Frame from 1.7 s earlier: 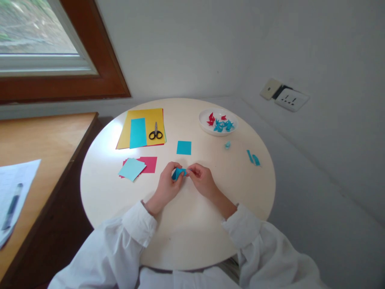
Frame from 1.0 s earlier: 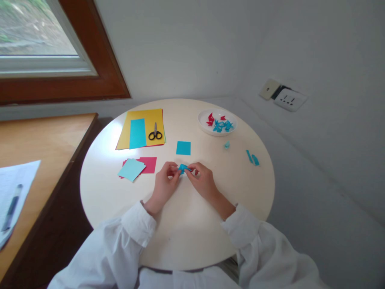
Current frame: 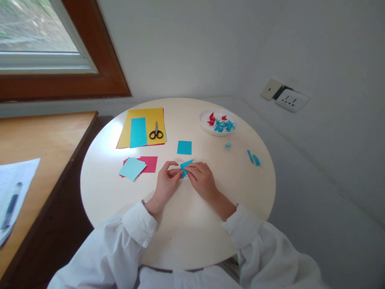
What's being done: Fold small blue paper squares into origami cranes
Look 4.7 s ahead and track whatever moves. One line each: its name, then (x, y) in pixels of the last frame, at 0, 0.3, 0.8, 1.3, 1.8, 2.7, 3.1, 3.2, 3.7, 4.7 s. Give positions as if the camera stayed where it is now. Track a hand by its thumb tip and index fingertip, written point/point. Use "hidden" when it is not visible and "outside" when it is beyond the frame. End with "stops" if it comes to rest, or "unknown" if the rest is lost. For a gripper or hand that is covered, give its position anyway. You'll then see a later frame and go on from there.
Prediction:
partly folded blue origami paper: (185, 167) (185, 166) (185, 166) (184, 166) (186, 172) (185, 173) (186, 174) (185, 175) stops
left hand: (185, 172)/(178, 166) (185, 171)/(178, 166) (184, 170)/(178, 165) (182, 171)/(176, 165) (182, 177)/(180, 166) (184, 173)/(183, 169) (185, 172)/(182, 167) (185, 171)/(183, 168) (184, 171)/(184, 173) (185, 171)/(183, 175)

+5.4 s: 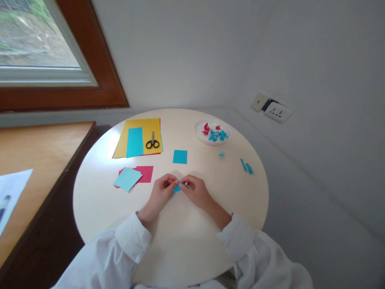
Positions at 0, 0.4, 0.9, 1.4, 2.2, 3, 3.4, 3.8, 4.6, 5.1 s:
left hand: (180, 181)/(178, 184) (179, 180)/(177, 183) (182, 183)/(181, 183) (182, 183)/(182, 184) stops

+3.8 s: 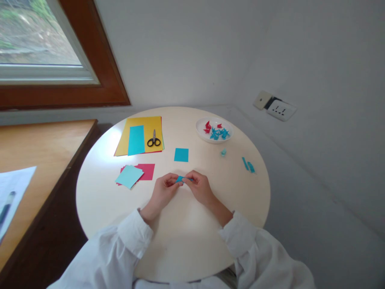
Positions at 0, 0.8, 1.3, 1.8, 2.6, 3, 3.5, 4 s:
left hand: (184, 183)/(181, 181) (183, 182)/(181, 182) (184, 184)/(185, 184) (183, 183)/(184, 186) (179, 177)/(180, 182) (179, 177)/(179, 180) (181, 179)/(181, 180) (180, 176)/(178, 179)

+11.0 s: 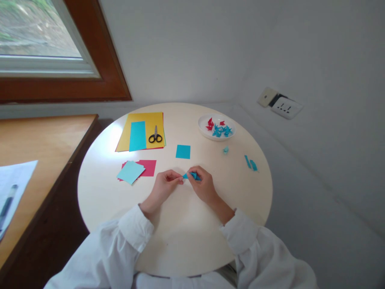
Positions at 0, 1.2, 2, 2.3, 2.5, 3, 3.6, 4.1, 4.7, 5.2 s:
left hand: (184, 179)/(182, 180) (187, 178)/(185, 175) (188, 178)/(188, 179) (187, 177)/(187, 180) (187, 177)/(187, 180) (186, 178)/(186, 182) (187, 178)/(186, 183) (187, 178)/(185, 182) (186, 178)/(182, 183) (186, 176)/(179, 190)

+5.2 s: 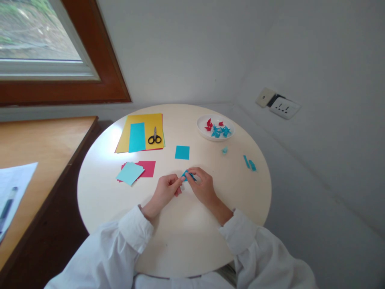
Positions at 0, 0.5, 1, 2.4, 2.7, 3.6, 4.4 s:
partly folded blue origami paper: (187, 175) (187, 175) (187, 175) (182, 173) (180, 177) (177, 177) (177, 177)
left hand: (185, 177)/(178, 191) (183, 177)/(176, 191) (184, 177)/(183, 185) (181, 176)/(176, 177) (182, 178)/(181, 175) (179, 177)/(181, 176) (179, 175)/(178, 177)

